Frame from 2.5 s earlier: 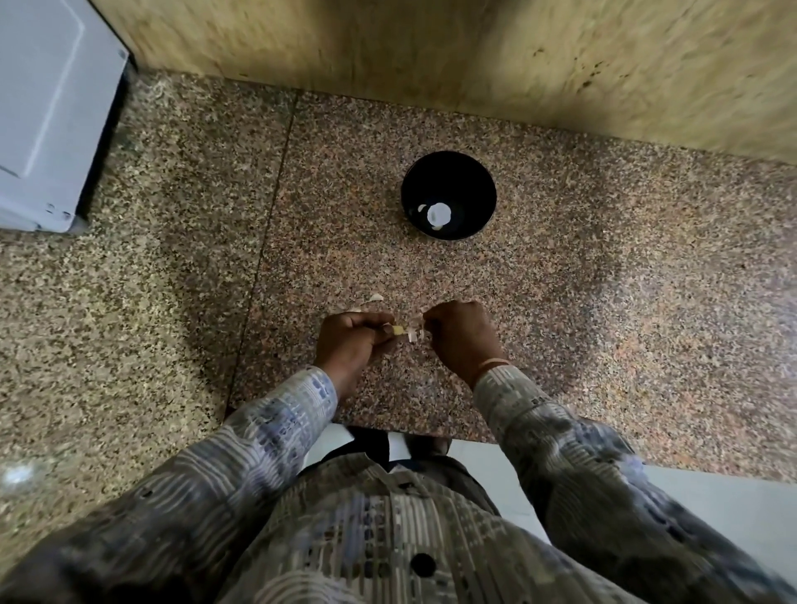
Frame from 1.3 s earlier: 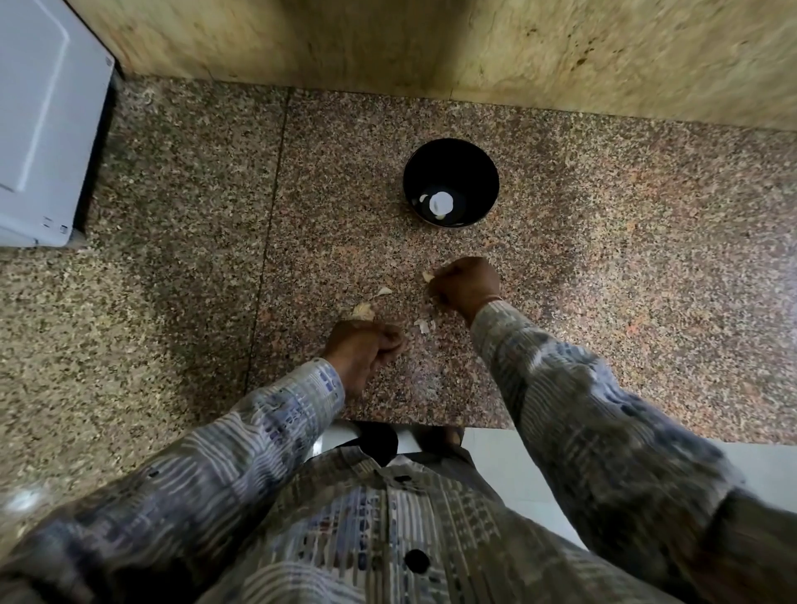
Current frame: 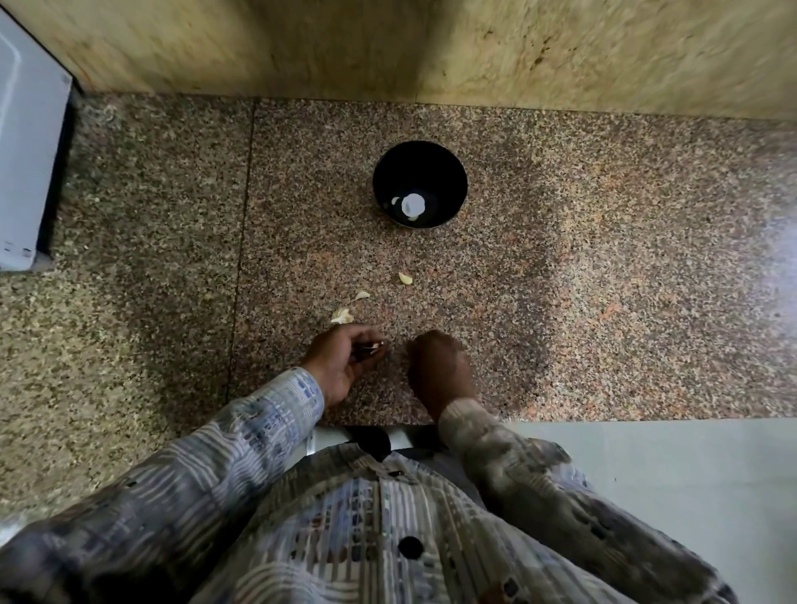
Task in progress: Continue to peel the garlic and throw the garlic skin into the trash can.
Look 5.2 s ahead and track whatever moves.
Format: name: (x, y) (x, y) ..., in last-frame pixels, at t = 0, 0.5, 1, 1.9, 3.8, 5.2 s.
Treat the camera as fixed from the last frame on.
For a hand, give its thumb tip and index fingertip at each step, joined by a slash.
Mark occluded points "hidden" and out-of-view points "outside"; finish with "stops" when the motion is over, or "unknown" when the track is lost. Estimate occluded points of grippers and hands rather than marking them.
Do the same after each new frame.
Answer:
garlic skin scraps: hidden (431, 309) (392, 322) outside hidden hidden
garlic skin scraps: (375, 345) (398, 337) (373, 343) outside hidden hidden
left hand: (370, 334)/(377, 335) (392, 326)/(400, 332) (361, 339)/(375, 336) outside outside outside
right hand: (420, 354)/(416, 358) (436, 322)/(435, 307) (399, 337)/(390, 325) outside outside outside

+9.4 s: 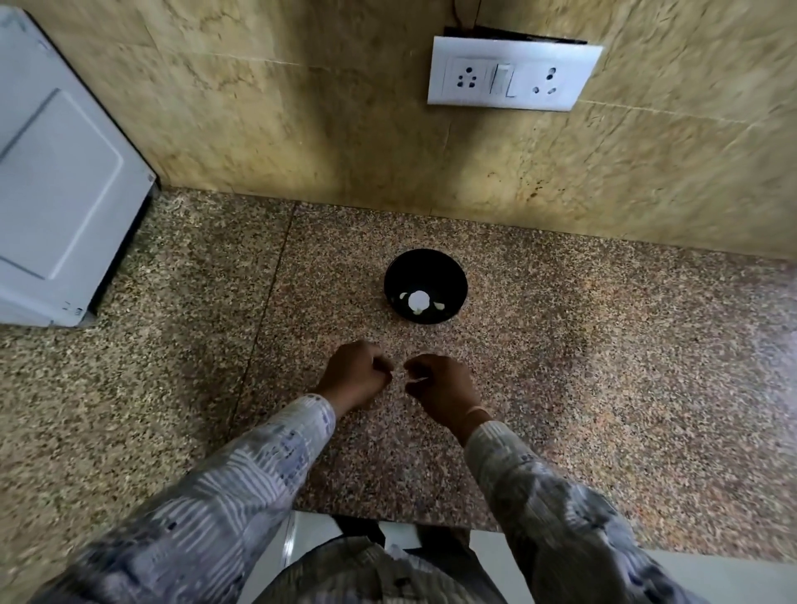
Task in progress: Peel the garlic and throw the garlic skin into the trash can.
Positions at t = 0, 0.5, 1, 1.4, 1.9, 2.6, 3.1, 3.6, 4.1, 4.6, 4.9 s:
slender garlic clove: (395, 371) (413, 415) (410, 418) (408, 418) (409, 416) (410, 417) (410, 415) (407, 407) (409, 407) (412, 401) (460, 351)
left hand: (388, 375)/(392, 372) (404, 419)/(410, 413) (401, 423)/(406, 423) (400, 424)/(404, 423) (398, 421)/(403, 418) (403, 420)/(402, 421) (401, 423)/(398, 423) (393, 413)/(396, 410) (396, 406)/(396, 409) (405, 391)/(411, 396) (443, 353)/(454, 355)
right hand: (408, 386)/(406, 370) (423, 412)/(421, 416) (408, 415)/(422, 418) (414, 414)/(420, 410) (413, 416)/(423, 411) (418, 416)/(420, 413) (417, 416)/(418, 414) (412, 412)/(416, 412) (410, 410)/(412, 409) (429, 399)/(426, 395) (469, 350)/(465, 347)

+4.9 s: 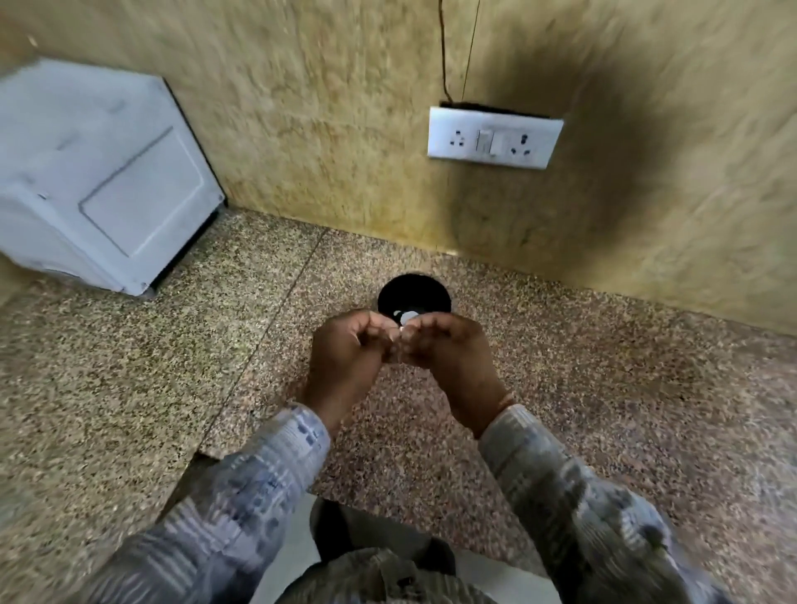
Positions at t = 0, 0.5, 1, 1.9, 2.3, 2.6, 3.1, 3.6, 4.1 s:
slender garlic clove: (400, 331) (412, 278) (431, 275) (383, 362) (360, 365) (367, 371) (368, 382) (362, 394) (371, 413)
left hand: (386, 331)/(393, 333) (404, 290)/(411, 283) (435, 292)/(437, 282) (368, 360)/(374, 361) (346, 360)/(351, 360) (355, 362)/(361, 361) (357, 377)/(362, 378) (353, 391)/(355, 389) (358, 409)/(363, 409)
right hand: (408, 333)/(406, 330) (433, 288)/(428, 280) (457, 287)/(454, 280) (396, 378)/(397, 384) (393, 387)/(395, 389) (369, 360)/(367, 360) (382, 383)/(381, 376) (389, 386)/(389, 386) (371, 406)/(368, 410)

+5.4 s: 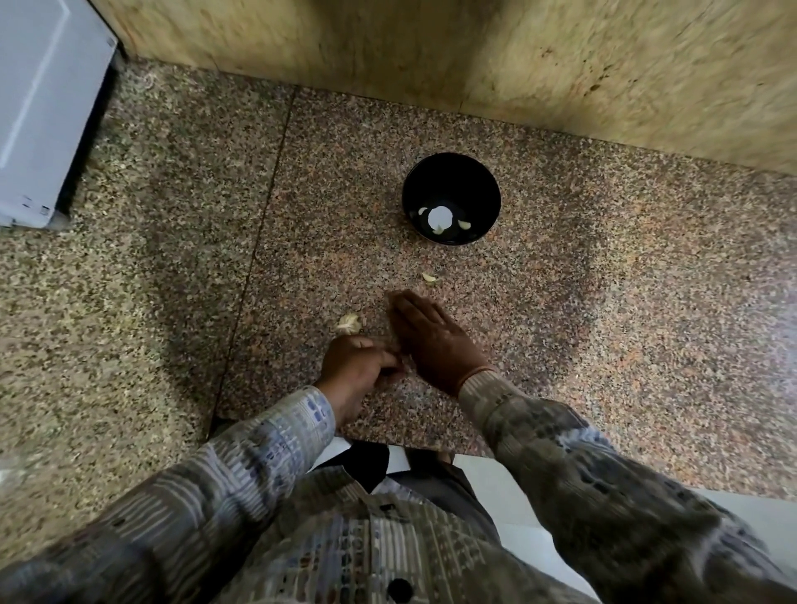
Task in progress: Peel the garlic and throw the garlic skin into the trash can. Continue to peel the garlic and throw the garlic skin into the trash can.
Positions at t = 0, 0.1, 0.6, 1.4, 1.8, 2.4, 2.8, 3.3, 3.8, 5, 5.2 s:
garlic skin scraps: hidden hidden hidden (430, 347) (345, 523) outside outside hidden hidden hidden hidden
left hand: (396, 365)/(399, 355) (395, 365)/(397, 355) (396, 366)/(404, 358) (391, 371)/(392, 357) (305, 545)/(293, 544) outside outside outside outside outside outside
right hand: (411, 333)/(396, 306) (429, 346)/(418, 321) (450, 362)/(444, 358) (434, 358)/(435, 347) (357, 520)/(351, 518) outside outside outside outside outside outside

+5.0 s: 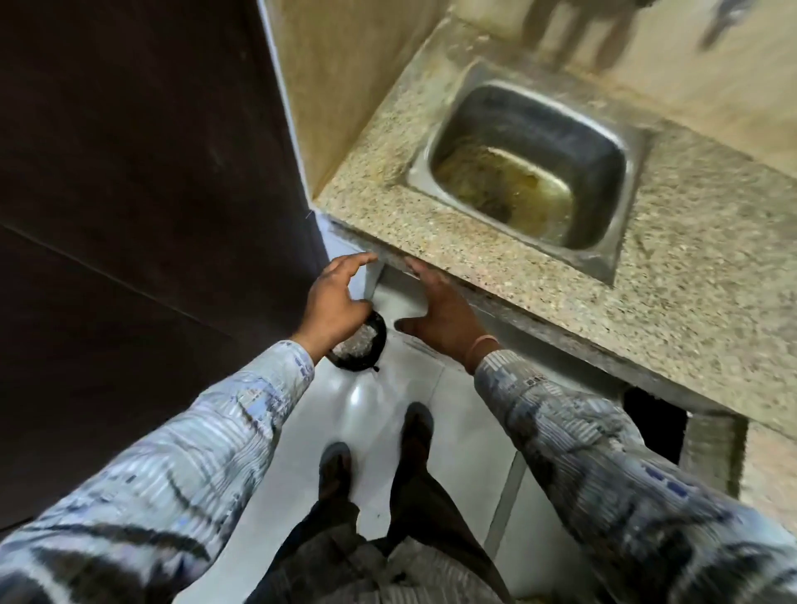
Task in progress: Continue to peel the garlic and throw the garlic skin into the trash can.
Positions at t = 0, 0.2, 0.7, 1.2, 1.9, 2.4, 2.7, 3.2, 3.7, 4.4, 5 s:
left hand: (364, 307)/(375, 259) (404, 317)/(438, 263) (653, 432)/(731, 399) outside outside outside outside outside outside outside outside
right hand: (393, 324)/(407, 263) (457, 353)/(492, 281) (715, 512)/outside outside outside outside outside outside outside outside outside

